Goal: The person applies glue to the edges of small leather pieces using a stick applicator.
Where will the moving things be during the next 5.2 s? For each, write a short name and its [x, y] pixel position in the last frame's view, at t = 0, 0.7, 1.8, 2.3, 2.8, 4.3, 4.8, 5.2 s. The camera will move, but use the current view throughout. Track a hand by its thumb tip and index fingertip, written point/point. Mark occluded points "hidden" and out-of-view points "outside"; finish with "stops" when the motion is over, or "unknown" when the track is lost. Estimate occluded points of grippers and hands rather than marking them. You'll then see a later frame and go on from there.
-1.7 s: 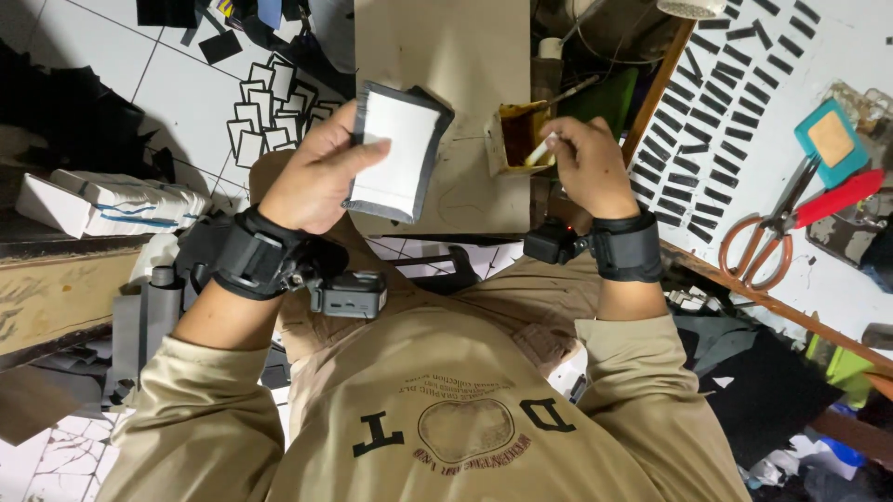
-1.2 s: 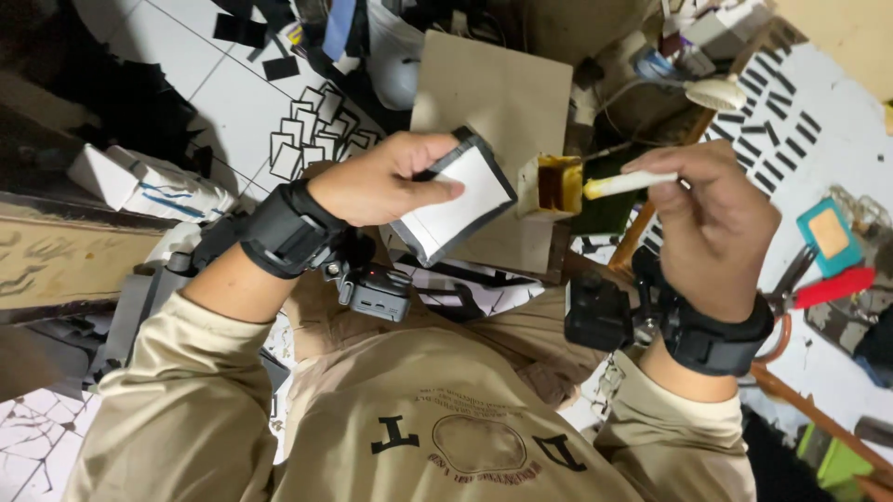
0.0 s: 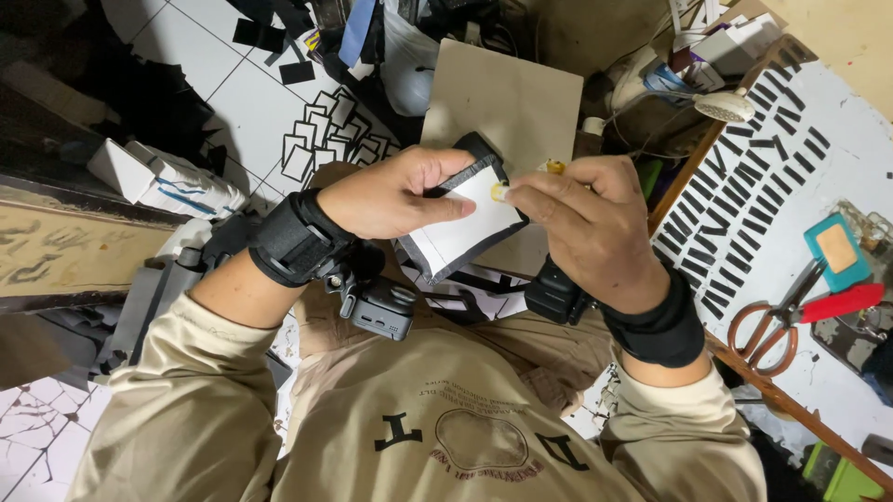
white glue applicator stick: [508, 194] [523, 202] [543, 204] [599, 196] [525, 193] [600, 200] [577, 189] [573, 189]
black leather piece with white backing: [460, 219] [457, 216] [449, 212] [383, 198] [244, 238] hidden hidden hidden
black leather piece with white backing: [477, 148] [477, 148] [477, 148] [477, 148] [477, 148] [477, 148] [473, 162] [460, 137]
left hand: [473, 212]/[494, 202] [468, 206]/[486, 193] [457, 202]/[477, 190] [384, 192]/[392, 174] [238, 237]/[225, 231] [447, 164]/[444, 147] [469, 192]/[460, 154] [466, 164]/[459, 124]
right hand: [535, 202]/[514, 195] [544, 207]/[531, 199] [562, 205]/[550, 192] [611, 188]/[617, 188] [536, 188]/[541, 180] [613, 203]/[614, 191] [583, 189]/[581, 180] [579, 191]/[570, 183]

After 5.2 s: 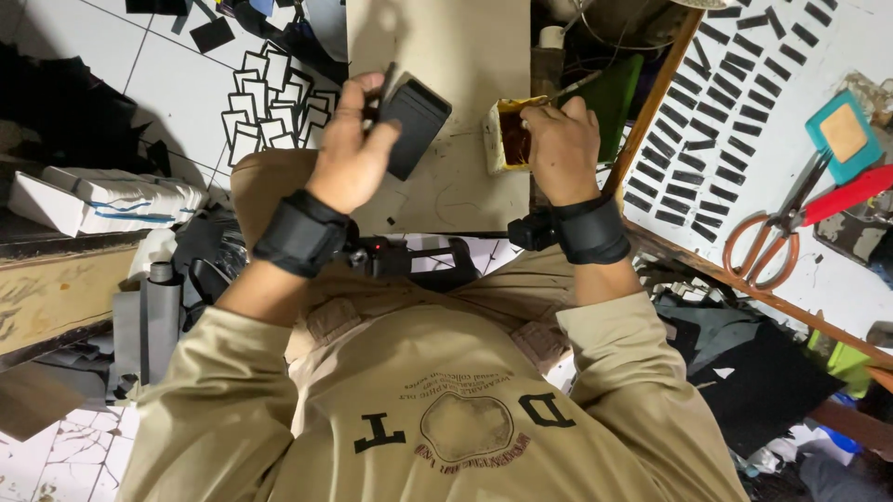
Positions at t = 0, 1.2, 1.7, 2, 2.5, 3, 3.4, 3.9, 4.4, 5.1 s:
white glue applicator stick: [527, 124] [431, 161] [422, 171] [396, 158] [416, 173] [424, 178] [431, 183] [540, 154] [477, 147] [462, 134]
black leather piece with white backing: [381, 95] [374, 194] [368, 198] [377, 204] [366, 202] [359, 204] [355, 203] [309, 193] [188, 253] hidden
left hand: [396, 126]/[376, 79] [380, 195]/[399, 173] [377, 197]/[394, 178] [385, 204]/[405, 184] [378, 199]/[395, 180] [371, 201]/[389, 173] [361, 201]/[382, 173] [307, 194]/[310, 171] [179, 262]/[164, 253] [122, 236]/[130, 244]
right hand: [535, 125]/[522, 118] [466, 163]/[451, 153] [456, 179]/[426, 174] [440, 170]/[405, 165] [443, 177]/[422, 173] [471, 175]/[430, 171] [474, 173]/[443, 168] [557, 148]/[571, 134] [493, 158]/[496, 143] [474, 137]/[478, 122]

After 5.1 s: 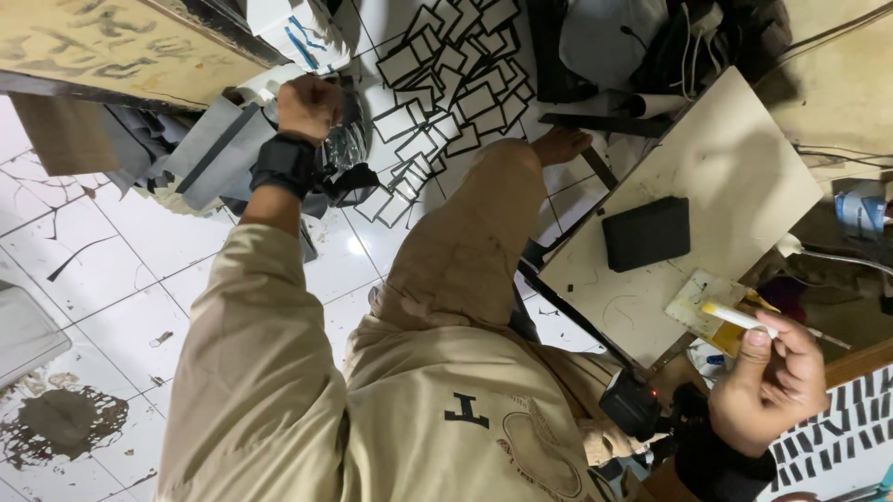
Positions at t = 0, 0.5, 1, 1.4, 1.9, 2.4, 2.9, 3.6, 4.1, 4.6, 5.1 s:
white glue applicator stick: [739, 319] [764, 354] [769, 349] [755, 328] [756, 332] [888, 436] [790, 384] [796, 387] [779, 399] [784, 408] [809, 431]
black leather piece with white backing: [646, 233] [646, 233] [662, 226] [660, 226] [680, 237] [685, 317] [671, 338] [674, 347] [674, 344] [670, 342] [655, 323]
left hand: [337, 90]/[336, 101] [522, 92]/[492, 105] [642, 260]/[659, 217] [631, 248]/[657, 214] [691, 241]/[718, 218] [712, 323]/[732, 317] [700, 348]/[731, 343] [705, 356]/[729, 353] [706, 355]/[725, 355] [701, 349]/[722, 348] [677, 328]/[698, 324]
right hand: [754, 335]/[764, 325] [784, 370]/[791, 362] [778, 358]/[787, 348] [759, 333]/[759, 320] [772, 336]/[776, 327] outside [817, 413]/[816, 398] [804, 409]/[807, 401] [801, 424]/[792, 407] [801, 429]/[793, 417] [823, 445]/[828, 437]

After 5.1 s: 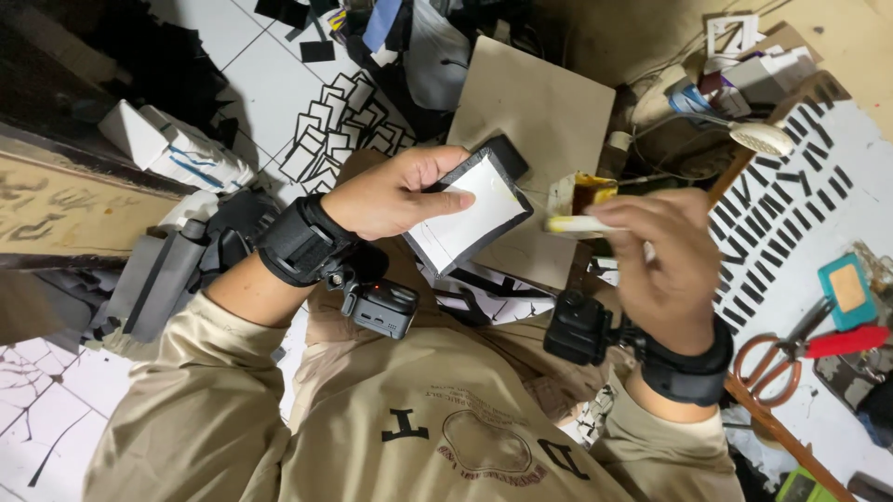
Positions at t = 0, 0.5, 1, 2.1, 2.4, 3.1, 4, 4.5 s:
white glue applicator stick: [583, 223] [584, 204] [502, 172] [536, 193] [561, 193] [612, 190] [599, 192] [601, 207]
black leather piece with white backing: [466, 212] [427, 206] [349, 175] hidden hidden hidden hidden hidden
black leather piece with white backing: [504, 155] [504, 155] [504, 155] [504, 155] [504, 155] [501, 147] [474, 134] [441, 158]
left hand: [473, 204]/[490, 195] [431, 198]/[444, 189] [348, 171]/[345, 170] [210, 195]/[214, 202] [208, 157]/[206, 163] [507, 167]/[494, 143] [493, 158]/[482, 58] [455, 154]/[448, 112]
right hand: [599, 228]/[593, 219] [603, 200]/[608, 194] [512, 171]/[514, 169] [545, 197]/[548, 189] [573, 197]/[573, 192] [623, 195]/[624, 181] [609, 190]/[606, 182] [619, 198]/[617, 189]

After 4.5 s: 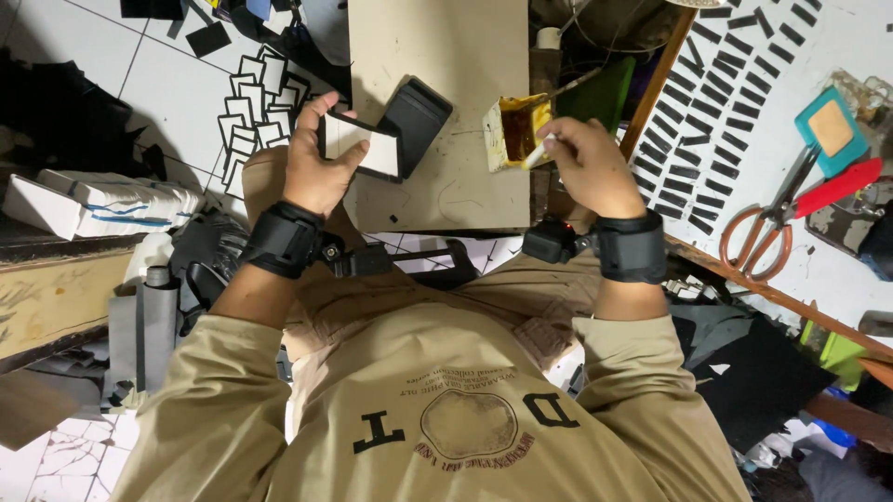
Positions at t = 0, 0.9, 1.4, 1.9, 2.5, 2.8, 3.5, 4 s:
white glue applicator stick: [539, 152] [539, 132] [521, 139] [453, 182] [441, 198] [428, 179] [444, 186] [440, 176]
black leather piece with white backing: [361, 146] [435, 160] [444, 204] [379, 221] [363, 225] [370, 227] stops
left hand: [366, 145]/[340, 101] [425, 162]/[400, 120] [445, 196]/[450, 181] [393, 199]/[412, 179] [383, 203]/[402, 178] [391, 206]/[410, 182] stops
right hand: [554, 137]/[550, 127] [565, 132]/[554, 118] [541, 140]/[529, 127] [481, 175]/[472, 166] [480, 195]/[446, 193] [468, 180]/[438, 178] [489, 188]/[448, 184] [489, 180]/[454, 172]

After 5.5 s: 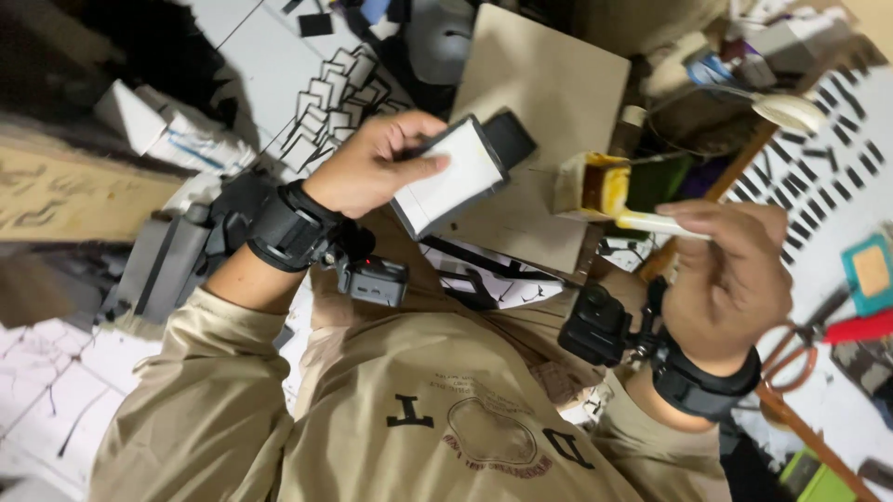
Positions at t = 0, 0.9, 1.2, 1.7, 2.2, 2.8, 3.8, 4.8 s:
white glue applicator stick: [663, 224] [541, 176] [528, 162] [545, 155] [573, 162] [635, 182] [617, 180] [564, 155]
black leather piece with white backing: [446, 177] [284, 212] [286, 192] [319, 18] stops
black leather piece with white backing: [508, 139] [508, 139] [508, 139] [508, 139] [508, 139] [504, 140] [479, 133] [491, 184]
left hand: [445, 167]/[459, 146] [234, 210]/[227, 204] [235, 188]/[228, 182] [224, 15]/[184, 10] [216, 42]/[215, 61] [505, 145]/[500, 118] [492, 124]/[507, 101] [510, 182]/[528, 171]
right hand: [673, 218]/[679, 219] [554, 171]/[555, 175] [542, 159]/[539, 148] [557, 155]/[557, 144] [585, 166]/[583, 155] [651, 187]/[655, 174] [628, 173]/[626, 167] [592, 159]/[581, 146]

